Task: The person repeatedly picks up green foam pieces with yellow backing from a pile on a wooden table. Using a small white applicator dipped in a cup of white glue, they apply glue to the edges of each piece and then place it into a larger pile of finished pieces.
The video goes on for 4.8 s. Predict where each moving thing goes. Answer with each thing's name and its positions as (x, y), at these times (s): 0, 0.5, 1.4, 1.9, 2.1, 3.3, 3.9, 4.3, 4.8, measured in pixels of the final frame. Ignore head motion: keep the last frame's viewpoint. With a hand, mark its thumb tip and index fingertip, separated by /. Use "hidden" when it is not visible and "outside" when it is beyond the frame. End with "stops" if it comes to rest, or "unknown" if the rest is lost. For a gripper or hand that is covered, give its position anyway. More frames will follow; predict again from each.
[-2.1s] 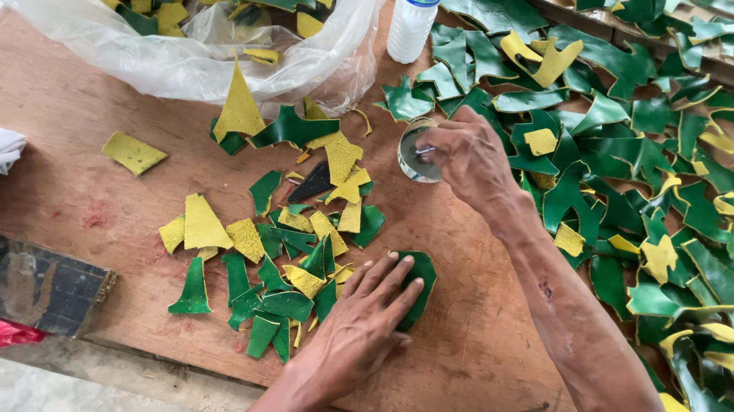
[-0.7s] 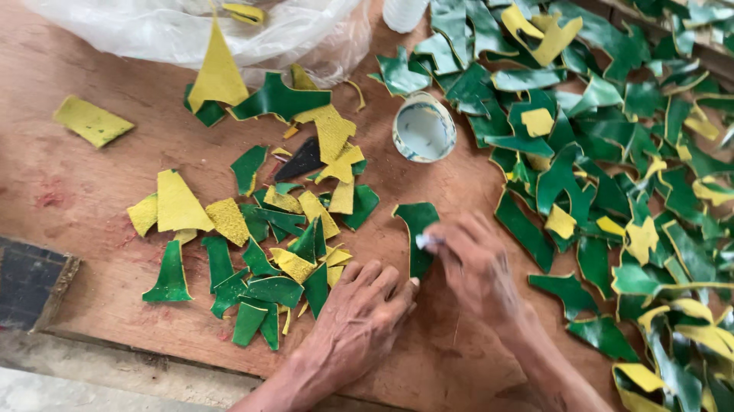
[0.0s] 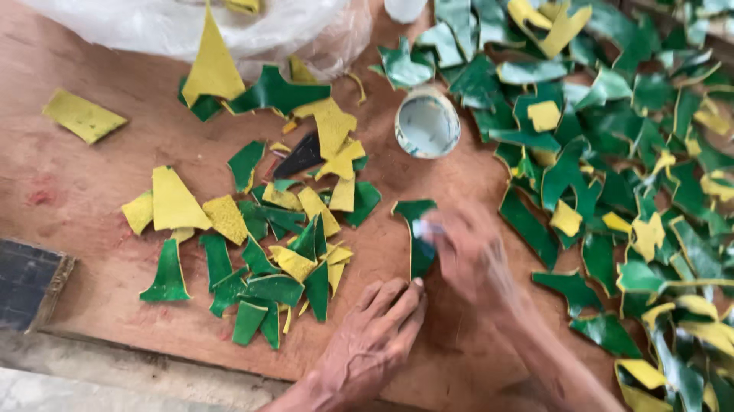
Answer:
small white cloth applicator: (424, 230) (396, 219) (426, 256) (432, 218) (424, 242) (465, 237) (473, 243) (425, 379) (531, 270)
broad hooked green foam piece: (417, 231) (408, 250) (424, 234) (424, 234) (424, 234) (424, 234) (424, 234) (424, 234) (457, 303)
left hand: (401, 339)/(419, 294) (401, 338)/(415, 298) (377, 305)/(386, 286) (387, 317)/(404, 286) (390, 317)/(404, 285) (423, 343)/(413, 334) (426, 343)/(411, 330) (387, 339)/(404, 311) (435, 338)/(422, 292)
right hand: (423, 225)/(421, 212) (397, 217)/(397, 204) (436, 273)/(433, 258) (436, 227)/(438, 214) (428, 245)/(424, 238) (461, 247)/(468, 232) (466, 245)/(473, 236) (432, 385)/(436, 370) (522, 275)/(537, 266)

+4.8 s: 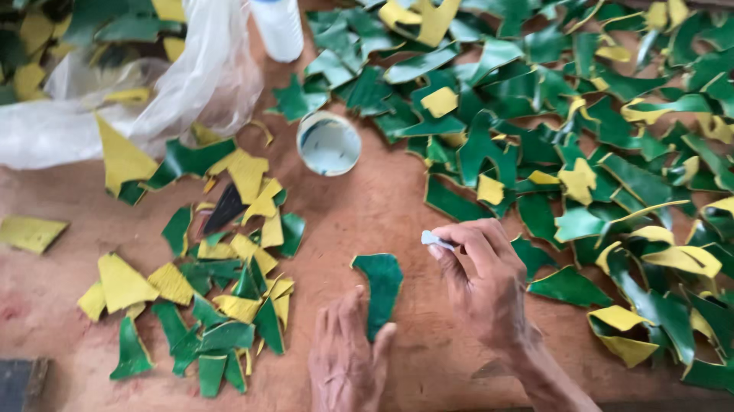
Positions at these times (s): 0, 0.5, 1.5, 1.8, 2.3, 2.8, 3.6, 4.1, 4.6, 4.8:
small white cloth applicator: (434, 239) (483, 287) (556, 320) (624, 350) (677, 333) (716, 315) (477, 306) (414, 309) (413, 297) (418, 299)
broad hooked green foam piece: (381, 288) (397, 267) (445, 251) (639, 270) outside outside hidden hidden hidden hidden
three-armed green foam piece: (187, 160) (187, 160) (187, 160) (187, 160) (187, 160) (187, 160) (187, 160) (187, 160) (195, 136) (177, 149)
left hand: (387, 327)/(357, 287) (380, 304)/(364, 247) (421, 282)/(411, 228) (568, 293)/(600, 249) (686, 323)/outside (636, 323)/(676, 291) (338, 304)/(329, 276) (228, 248)/(210, 210) (155, 160)/(153, 107) (166, 156)/(146, 142)
right hand: (429, 246)/(435, 234) (480, 292)/(490, 280) (551, 323)/(575, 315) (624, 360)/(653, 349) (677, 352)/(696, 333) (694, 307)/outside (475, 307)/(483, 292) (418, 309)/(419, 295) (418, 304)/(419, 283) (420, 305)/(425, 284)

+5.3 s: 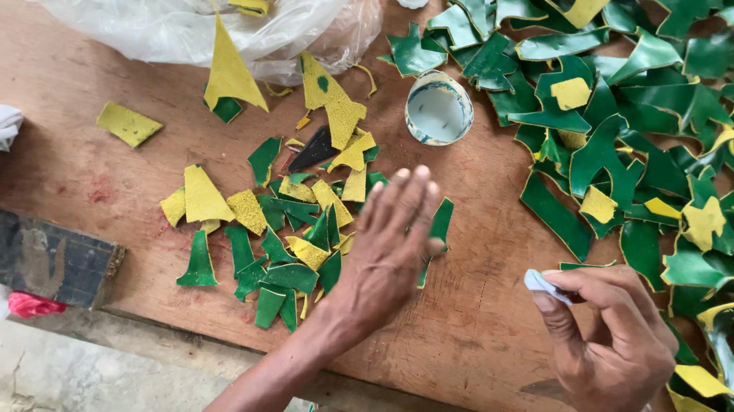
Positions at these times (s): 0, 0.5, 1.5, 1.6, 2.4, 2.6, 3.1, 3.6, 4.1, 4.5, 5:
small white cloth applicator: (542, 285) (508, 204) (467, 97) (457, 101) (447, 208) (448, 205) (438, 241) (419, 253) (418, 233) (420, 288) (439, 244)
three-armed green foam piece: (436, 237) (429, 245) (428, 235) (426, 236) (422, 234) (425, 234) (422, 233) (430, 225) (428, 239) (449, 245) (480, 210)
left hand: (443, 245)/(434, 185) (482, 370)/(489, 308) (414, 294)/(417, 262) (416, 294)/(414, 258) (419, 291)/(417, 268) (414, 295)/(419, 275) (410, 299)/(419, 275) (403, 312)/(423, 270) (409, 305)/(414, 282) (389, 290)/(390, 273) (422, 290)/(415, 263)
right hand: (535, 279)/(556, 271) (508, 207)/(516, 188) (459, 103)/(461, 92) (456, 104)/(460, 95) (453, 222)/(451, 208) (441, 212)/(442, 200) (446, 238)/(442, 223) (430, 242)/(414, 232) (430, 234)/(420, 222) (446, 288)/(425, 269) (440, 252)/(442, 237)

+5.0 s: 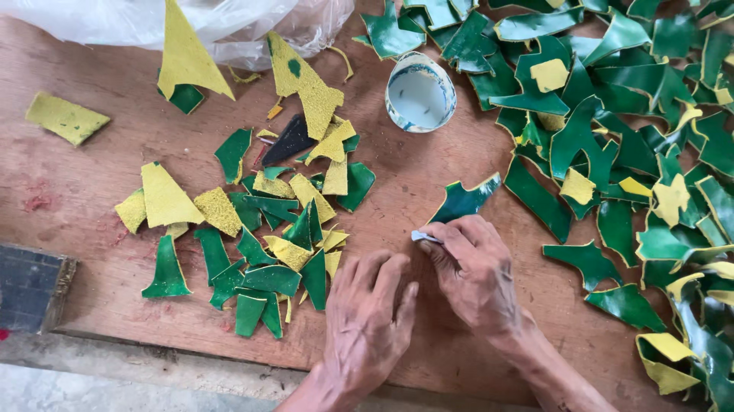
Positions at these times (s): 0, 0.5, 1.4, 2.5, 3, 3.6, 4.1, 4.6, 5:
small white cloth applicator: (422, 237) (491, 213) (461, 226) (423, 250) (495, 219) (530, 315) (639, 373) (718, 392) outside
three-armed green foam piece: (462, 200) (466, 198) (433, 235) (436, 230) (433, 239) (471, 263) (612, 315) (700, 367) outside
left hand: (409, 285)/(401, 259) (441, 239)/(435, 220) (416, 281)/(397, 262) (413, 281)/(396, 265) (409, 281)/(392, 255) (437, 281)/(446, 233) (563, 317)/(594, 285) (639, 352)/(691, 338) (699, 380)/outside
right hand: (423, 244)/(425, 230) (490, 217)/(497, 202) (463, 228)/(466, 219) (430, 263)/(437, 250) (490, 226)/(498, 220) (522, 318)/(538, 309) (618, 365)/(662, 363) (686, 380)/outside (703, 378)/outside

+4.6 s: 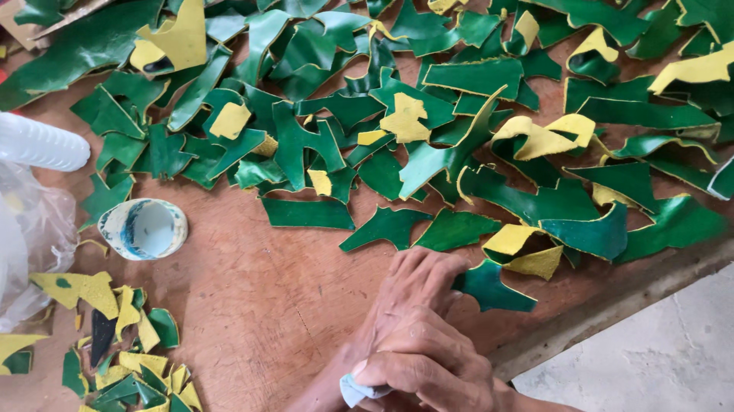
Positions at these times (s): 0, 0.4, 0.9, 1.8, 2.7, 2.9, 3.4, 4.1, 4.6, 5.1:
small white cloth applicator: (359, 389) (381, 371) (385, 351) (321, 322) (273, 307) (258, 309) (230, 341) (165, 341) (170, 354) (178, 395)
three-armed green foam piece: (490, 286) (537, 278) (529, 253) hidden hidden hidden hidden hidden hidden hidden
pointed triangular green and yellow foam piece: (11, 348) (11, 348) (11, 348) (11, 348) outside (182, 313) (233, 343) (206, 349) (200, 359) (202, 337)
left hand: (452, 298)/(469, 262) (509, 292)/(515, 257) (494, 260)/(510, 224) (168, 376)/(150, 373) outside (110, 410)/(123, 361) (272, 338)/(213, 290) outside/(138, 407) outside outside/(103, 406)
right hand: (360, 378)/(368, 367) (378, 362)/(395, 349) (381, 348)/(396, 329) (328, 326)/(324, 307) (275, 312)/(279, 303) (263, 318)/(264, 310) (226, 342)/(228, 321) (182, 351)/(163, 346) (180, 362)/(160, 361) (196, 387)/(173, 383)

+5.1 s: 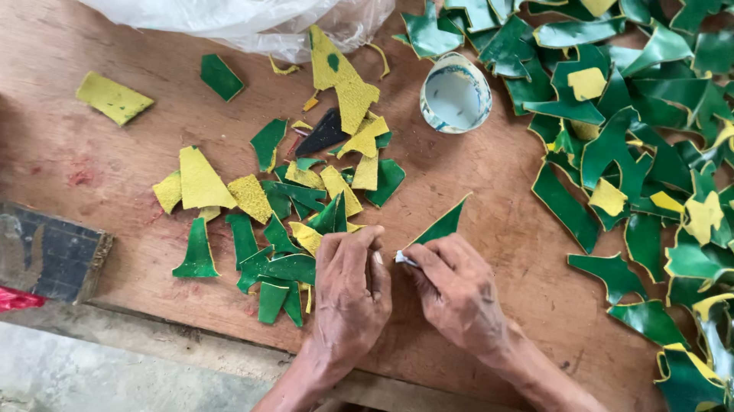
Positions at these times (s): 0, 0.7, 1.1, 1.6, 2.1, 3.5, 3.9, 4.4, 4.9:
small white cloth applicator: (405, 259) (438, 237) (442, 282) (427, 264) (416, 252) (463, 201) (457, 202) (460, 336) (447, 265)
pointed triangular green and yellow foam piece: (442, 229) (430, 244) (437, 243) (439, 237) (446, 222) (441, 241) stops
left hand: (378, 255)/(379, 224) (396, 261)/(389, 240) (400, 264)/(394, 249) (401, 265)/(394, 250) (384, 261)/(389, 239) (399, 260)/(394, 231) (398, 260)/(391, 236) (394, 274)/(401, 240) (400, 270)/(394, 231)
right hand: (422, 264)/(417, 249) (449, 252)/(439, 237) (462, 291)/(455, 276) (439, 243)/(436, 231) (427, 239)/(430, 224) (456, 210)/(463, 200) (450, 213)/(451, 202) (460, 337)/(463, 325) (449, 273)/(448, 258)

